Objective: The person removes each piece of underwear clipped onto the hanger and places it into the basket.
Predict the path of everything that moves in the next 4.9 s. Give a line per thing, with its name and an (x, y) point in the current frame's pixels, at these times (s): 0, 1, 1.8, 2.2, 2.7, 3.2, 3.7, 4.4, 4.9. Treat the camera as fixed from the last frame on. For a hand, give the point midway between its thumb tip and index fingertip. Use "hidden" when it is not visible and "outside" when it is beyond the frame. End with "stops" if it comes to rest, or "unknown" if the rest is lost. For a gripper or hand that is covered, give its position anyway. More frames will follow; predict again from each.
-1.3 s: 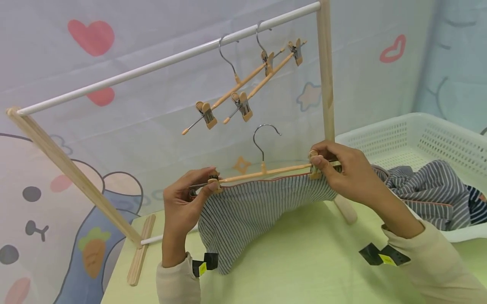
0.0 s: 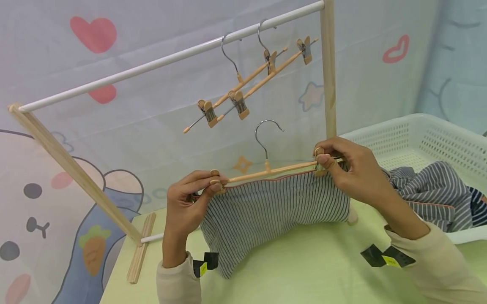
gray striped underwear: (266, 208) (265, 209) (262, 238) (261, 239) (263, 238) (265, 238) (265, 237) (263, 238) (266, 259)
left hand: (231, 182) (229, 183) (224, 173) (225, 174) (225, 172) (228, 174) (228, 173) stops

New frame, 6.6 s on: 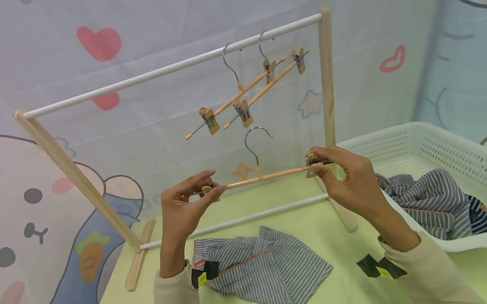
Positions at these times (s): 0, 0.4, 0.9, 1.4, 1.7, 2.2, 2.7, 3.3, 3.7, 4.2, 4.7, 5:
wooden clip hanger: (260, 177) (261, 178) (263, 178) (254, 175) (249, 174) (238, 172) (232, 166) (221, 159) (209, 147) (200, 135) (196, 127) (191, 119)
left hand: (227, 179) (227, 180) (229, 181) (224, 180) (220, 179) (214, 178) (212, 174) (203, 168) (192, 158) (183, 146) (179, 137) (175, 130)

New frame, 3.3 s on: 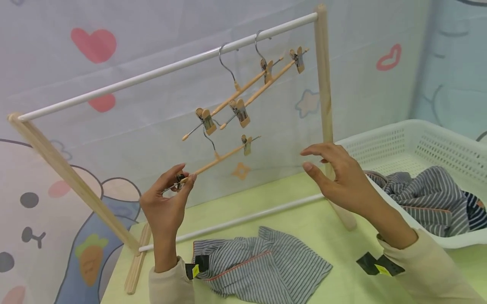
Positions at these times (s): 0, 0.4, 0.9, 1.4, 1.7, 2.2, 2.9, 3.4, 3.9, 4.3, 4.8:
wooden clip hanger: (219, 160) (206, 148) (198, 136) (193, 128) (188, 120) (191, 118) (186, 103) (194, 101) (202, 106) stops
left hand: (200, 169) (190, 159) (181, 147) (176, 138) (172, 131) (172, 128) (165, 119) (175, 113) (182, 118) (180, 122) (170, 134)

